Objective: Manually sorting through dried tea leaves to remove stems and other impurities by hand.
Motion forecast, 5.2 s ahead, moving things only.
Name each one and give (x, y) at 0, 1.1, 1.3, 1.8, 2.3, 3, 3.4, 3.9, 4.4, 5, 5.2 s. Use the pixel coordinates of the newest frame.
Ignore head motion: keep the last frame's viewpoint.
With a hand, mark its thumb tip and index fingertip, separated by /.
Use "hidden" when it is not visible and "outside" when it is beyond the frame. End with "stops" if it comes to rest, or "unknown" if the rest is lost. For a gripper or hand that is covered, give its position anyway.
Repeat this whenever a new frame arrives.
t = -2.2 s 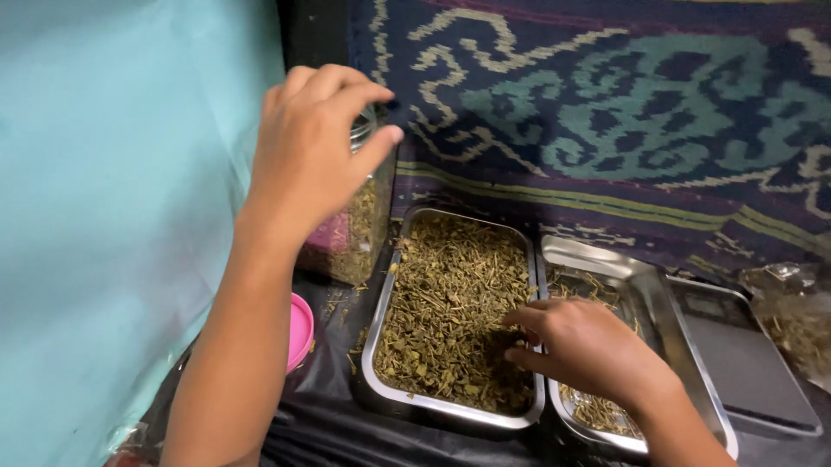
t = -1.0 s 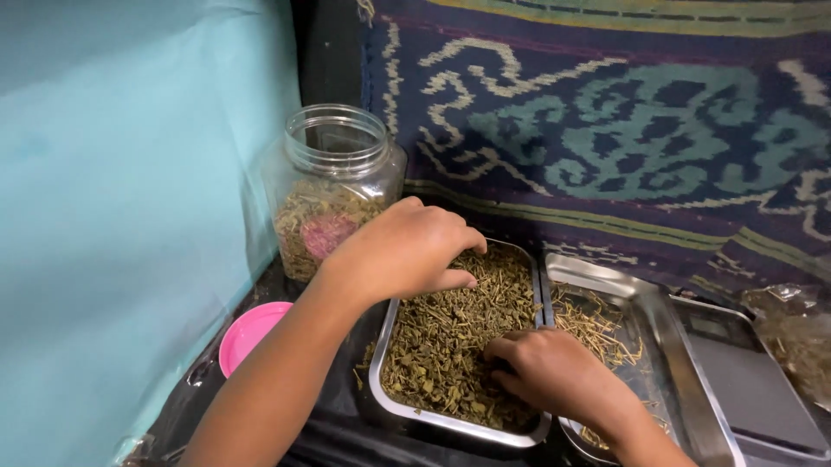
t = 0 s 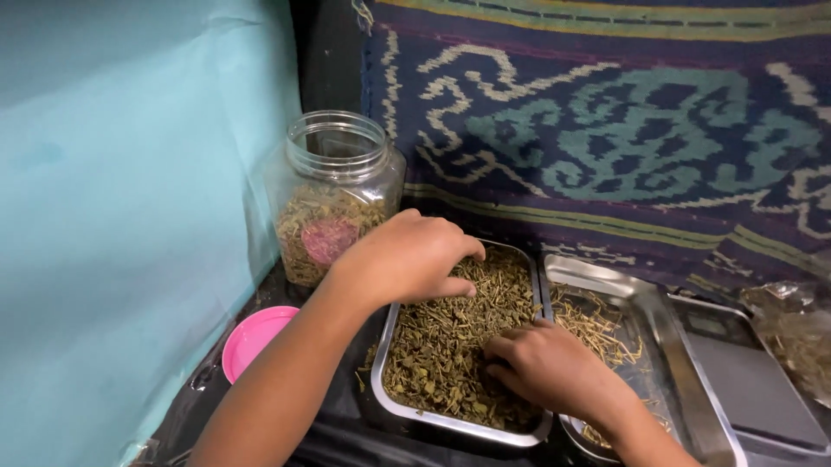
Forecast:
dried tea leaf piece: hidden hidden hidden hidden (484, 274) (365, 122) hidden hidden hidden hidden hidden
dried tea leaf piece: hidden hidden hidden hidden hidden hidden (480, 333) (519, 302) (527, 302) (517, 307) (466, 198)
left hand: (472, 296)/(482, 255) (471, 324)/(474, 289) (458, 333)/(463, 308) (449, 328)/(452, 313) (472, 281)/(462, 287) (350, 115)/(358, 109) (497, 226)/(507, 199) (519, 324)/(519, 308) (521, 304)/(519, 303) (513, 303)/(511, 299) (461, 199)/(462, 192)
right hand: (489, 373)/(492, 362) (472, 369)/(484, 357) (471, 368)/(483, 355) (469, 369)/(483, 356) (477, 365)/(484, 363) (474, 366)/(483, 362) (477, 334)/(483, 331) (517, 319)/(523, 306) (521, 313)/(534, 302) (517, 317)/(522, 311) (488, 336)/(488, 333)

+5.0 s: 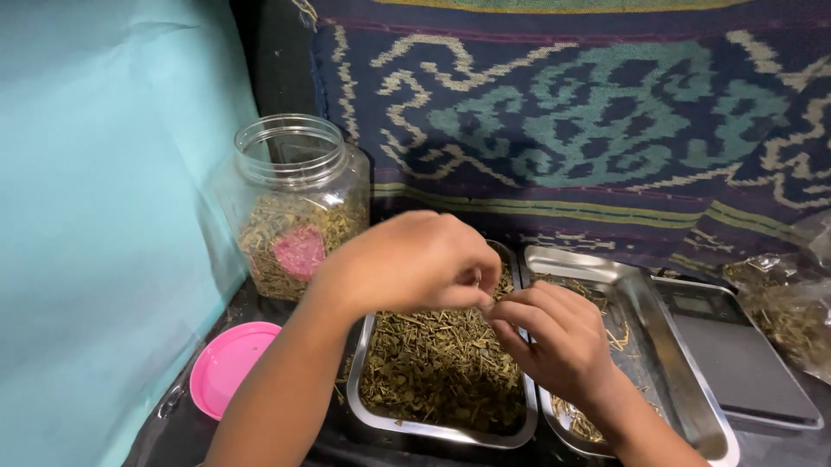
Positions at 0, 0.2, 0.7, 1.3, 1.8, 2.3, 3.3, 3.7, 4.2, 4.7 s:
dried tea leaf piece: (488, 307) (427, 197) (307, 122) hidden hidden hidden hidden hidden hidden hidden
small tea stem: hidden hidden hidden (484, 315) (494, 310) (498, 318) (510, 317) (539, 316) hidden hidden
left hand: (483, 304)/(482, 300) (421, 199)/(423, 191) (285, 121)/(295, 134) (445, 219)/(445, 177) (490, 319)/(466, 314) (493, 316)/(482, 319) (486, 314)/(483, 304) (489, 326)/(498, 276) (482, 325)/(492, 268) (480, 324)/(488, 268)
right hand: (489, 318)/(494, 312) (466, 338)/(467, 334) (478, 359)/(472, 361) (487, 317)/(486, 318) (496, 305)/(503, 303) (495, 316)/(502, 316) (514, 319)/(521, 321) (547, 309)/(553, 317) (500, 359)/(502, 329) (487, 340)/(495, 335)

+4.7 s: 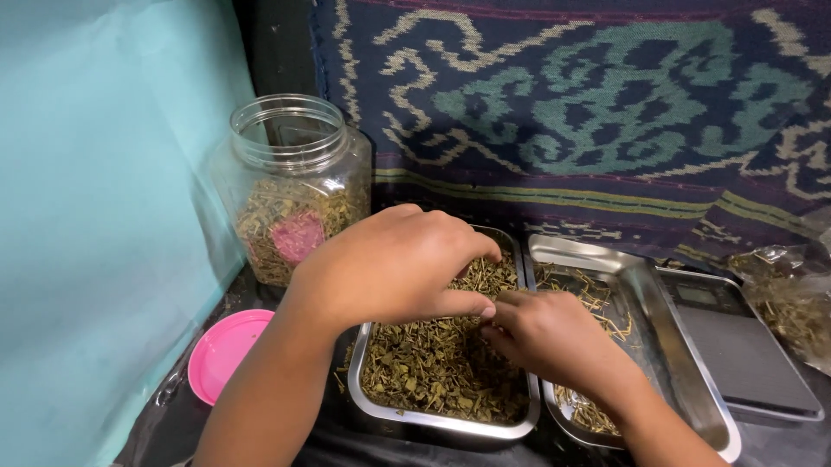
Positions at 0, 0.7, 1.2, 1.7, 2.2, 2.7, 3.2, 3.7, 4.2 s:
left hand: (487, 314)/(495, 257) (488, 307)/(477, 306) (482, 282)/(467, 268) (507, 323)/(486, 307) (509, 308)/(493, 293) (460, 270)/(477, 235) (457, 287)/(460, 262) (443, 263)/(434, 272) (429, 274)/(415, 249)
right hand: (490, 329)/(498, 325) (495, 310)/(500, 297) (516, 283)/(513, 275) (511, 309)/(502, 289) (512, 297)/(523, 274) (477, 316)/(478, 286) (496, 338)/(487, 298) (491, 346)/(482, 308) (491, 350)/(483, 310)

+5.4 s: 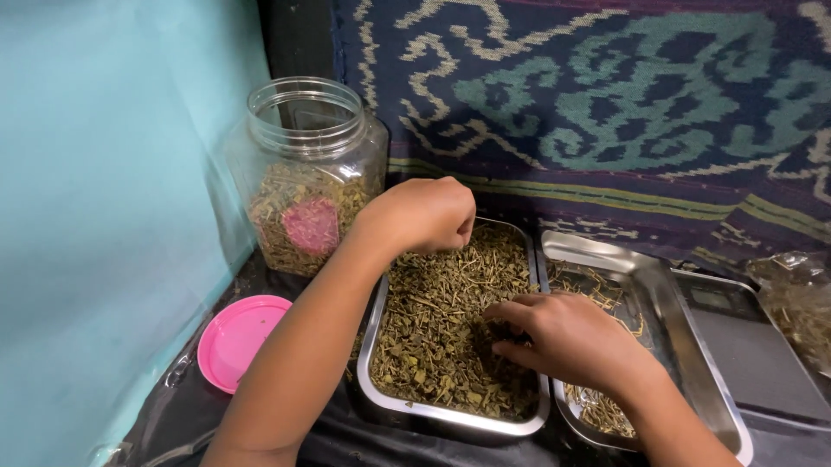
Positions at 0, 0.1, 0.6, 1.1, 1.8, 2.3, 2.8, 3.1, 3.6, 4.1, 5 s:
left hand: (441, 235)/(439, 237) (460, 238)/(463, 246) (478, 231)/(478, 235) (336, 63)/(341, 66) (475, 251)/(481, 251) (457, 241)/(450, 247) (460, 241)/(451, 247) (461, 247)/(454, 252) (463, 256)/(457, 258) (464, 259)/(460, 265) (463, 258)/(459, 258)
right hand: (495, 351)/(486, 315) (495, 352)/(485, 313) (496, 351)/(486, 313) (494, 353)/(482, 314) (488, 323)/(475, 288) (491, 307)/(487, 291) (474, 298)/(490, 291) (502, 295)/(503, 293) (613, 277)/(620, 281) (511, 319)/(512, 302) (489, 307)/(495, 301)

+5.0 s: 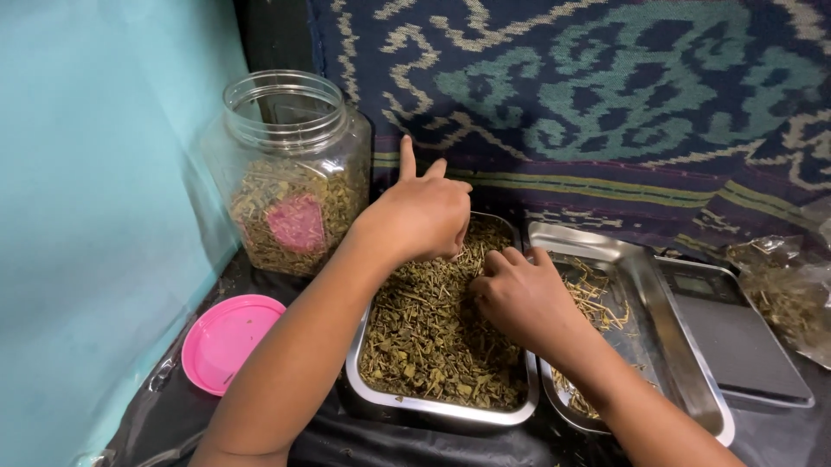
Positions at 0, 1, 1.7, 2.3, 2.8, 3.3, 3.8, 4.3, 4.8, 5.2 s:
left hand: (451, 250)/(447, 250) (447, 260)/(441, 262) (403, 239)/(413, 249) (387, 274)/(388, 281) (394, 263)/(400, 259) (400, 233)/(408, 239) (269, 97)/(265, 101) (269, 109)/(267, 107) (411, 184)/(408, 186) (415, 204)/(414, 189)
right hand: (478, 298)/(484, 292) (559, 289)/(561, 250) (517, 311)/(513, 252) (504, 320)/(493, 272) (502, 322)/(486, 276) (501, 326)/(486, 279) (495, 330)/(484, 282) (494, 332)/(480, 284) (490, 329)/(475, 284) (476, 333)/(465, 291)

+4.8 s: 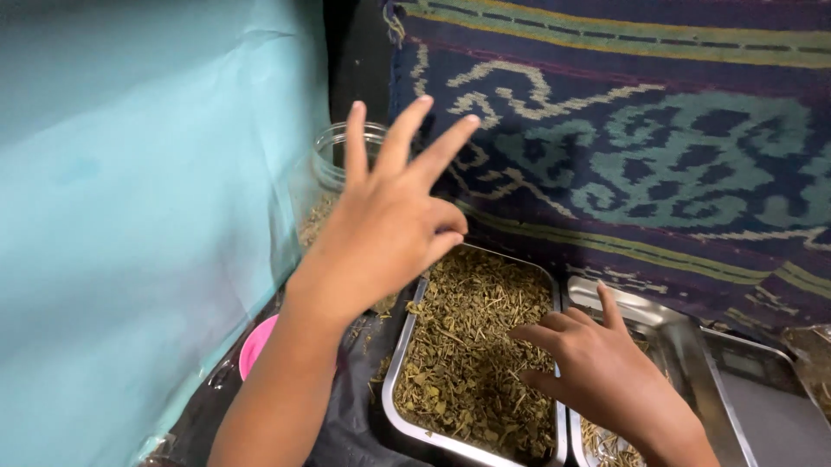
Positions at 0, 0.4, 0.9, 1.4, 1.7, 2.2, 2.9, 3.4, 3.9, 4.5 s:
dried tea leaf piece: hidden hidden hidden hidden hidden hidden (479, 300) (501, 292) (519, 288) (394, 158)
left hand: (467, 241)/(464, 242) (468, 258)/(468, 245) (468, 260)/(458, 259) (462, 268)/(466, 245) (460, 269)/(468, 239) (461, 285)/(471, 254) (469, 298)/(451, 296) (494, 307)/(484, 285) (513, 296)/(517, 278) (388, 166)/(382, 162)
right hand: (522, 380)/(511, 333) (508, 382)/(501, 338) (500, 357)/(498, 330) (468, 317)/(442, 307) (459, 328)/(452, 315) (466, 357)/(448, 330) (480, 313)/(486, 301) (508, 303)/(507, 293) (522, 297)/(518, 297) (494, 345)/(482, 325)

